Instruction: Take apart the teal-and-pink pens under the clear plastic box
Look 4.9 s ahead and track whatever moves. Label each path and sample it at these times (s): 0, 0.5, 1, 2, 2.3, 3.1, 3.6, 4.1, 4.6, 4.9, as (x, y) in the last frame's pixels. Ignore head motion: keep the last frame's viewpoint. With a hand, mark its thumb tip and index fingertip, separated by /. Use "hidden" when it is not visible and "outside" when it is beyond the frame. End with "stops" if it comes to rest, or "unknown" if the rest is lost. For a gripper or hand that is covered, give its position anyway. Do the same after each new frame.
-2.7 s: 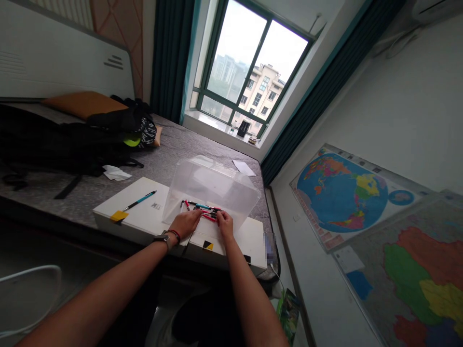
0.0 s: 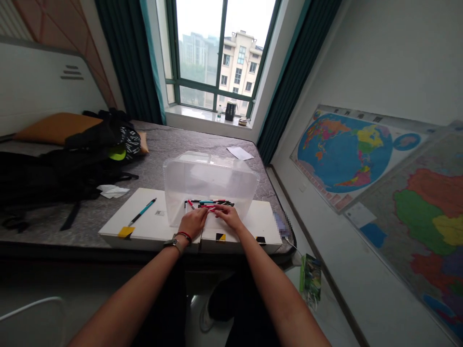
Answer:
left hand: (208, 213)/(208, 213) (202, 216)/(204, 208) (206, 213)/(209, 208) (211, 218)/(211, 211) (212, 218)/(207, 208) (208, 216)/(209, 204) (208, 215)/(207, 202) (206, 210)/(201, 199) (205, 208)/(202, 204) (209, 213)/(208, 210)
right hand: (216, 211)/(213, 207) (221, 209)/(218, 203) (221, 210)/(217, 209) (212, 216)/(211, 219) (217, 209)/(216, 212) (216, 214)/(214, 211) (219, 211)/(217, 210) (224, 207)/(223, 207) (224, 207)/(222, 206) (217, 212)/(216, 210)

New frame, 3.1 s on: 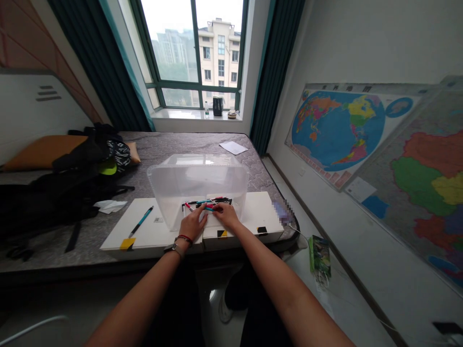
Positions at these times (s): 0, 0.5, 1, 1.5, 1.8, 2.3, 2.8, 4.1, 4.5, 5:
left hand: (206, 215)/(205, 203) (206, 215)/(203, 201) (203, 210)/(197, 199) (201, 208)/(198, 204) (206, 213)/(205, 210) (208, 214)/(208, 212) (205, 212)/(203, 216) (203, 213)/(206, 210) (207, 214)/(209, 212) (205, 214)/(205, 214)
right hand: (214, 212)/(212, 210) (216, 209)/(214, 208) (221, 204)/(220, 204) (221, 204)/(218, 203) (214, 210)/(213, 208) (212, 212)/(211, 211) (219, 206)/(217, 206) (213, 211)/(212, 207) (210, 212)/(210, 211) (221, 206)/(219, 205)

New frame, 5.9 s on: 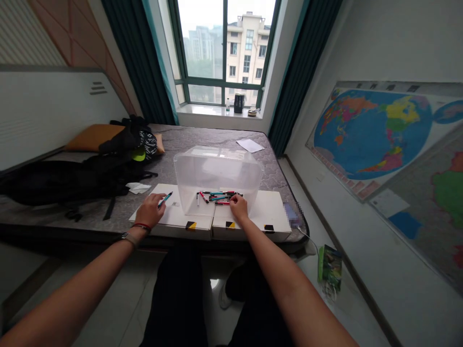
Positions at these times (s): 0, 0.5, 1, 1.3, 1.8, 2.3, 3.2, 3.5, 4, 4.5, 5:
teal-and-pink pen: (163, 201) (165, 202) (156, 203) hidden hidden hidden (220, 202) stops
left hand: (164, 203)/(167, 197) (158, 209)/(164, 209) (153, 206)/(161, 209) (170, 219)/(180, 219) (202, 230)/(208, 221) (207, 226)/(213, 219) (219, 205)/(218, 202) (217, 204)/(218, 202) (216, 204)/(217, 201) stops
right hand: (233, 202)/(230, 202) (233, 202)/(230, 202) (234, 201)/(231, 201) (233, 196)/(231, 198) (225, 204)/(224, 206) (221, 236)/(218, 221) (221, 197)/(225, 208) (221, 197)/(224, 207) (221, 200)/(224, 201) (226, 199)/(227, 198) (228, 199)/(230, 195)

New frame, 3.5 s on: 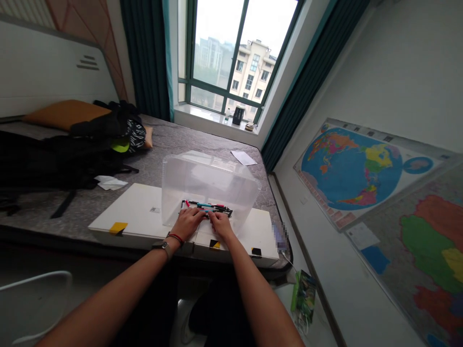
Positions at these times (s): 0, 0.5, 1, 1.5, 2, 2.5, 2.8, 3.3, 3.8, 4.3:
right hand: (209, 211)/(210, 222) (209, 214)/(211, 215) (214, 214)/(215, 212) (216, 214)/(219, 209) (210, 212)/(213, 216) stops

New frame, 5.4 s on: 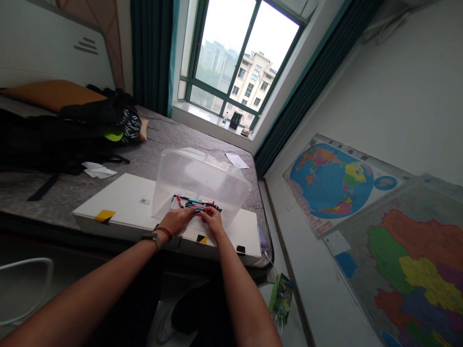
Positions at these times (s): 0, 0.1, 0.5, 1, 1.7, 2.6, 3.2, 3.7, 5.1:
right hand: (200, 212)/(202, 211) (201, 212)/(202, 211) (203, 211)/(205, 209) (209, 211)/(214, 209) (210, 208)/(213, 208) (204, 210)/(207, 209) (208, 210)/(209, 203) (204, 210)/(203, 205) (212, 206)/(211, 208)

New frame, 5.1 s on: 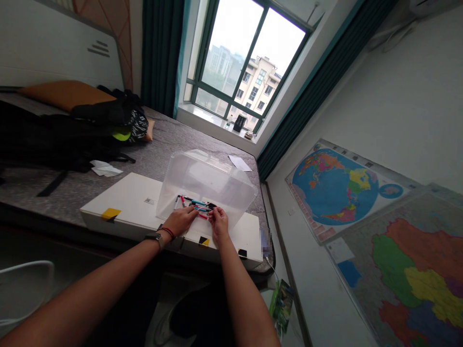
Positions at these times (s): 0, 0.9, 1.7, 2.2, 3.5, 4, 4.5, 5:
left hand: (195, 216)/(199, 215) (198, 216)/(199, 215) (198, 216)/(200, 215) (192, 213)/(199, 206) (195, 216)/(200, 209) (196, 216)/(201, 209) (195, 217)/(202, 202) (197, 218)/(205, 203)
right hand: (216, 208)/(215, 210) (215, 208)/(216, 206) (201, 215)/(201, 216) (207, 211)/(206, 211) (203, 212)/(201, 211) (207, 212)/(206, 212) (211, 212)/(213, 210) (207, 212)/(208, 210)

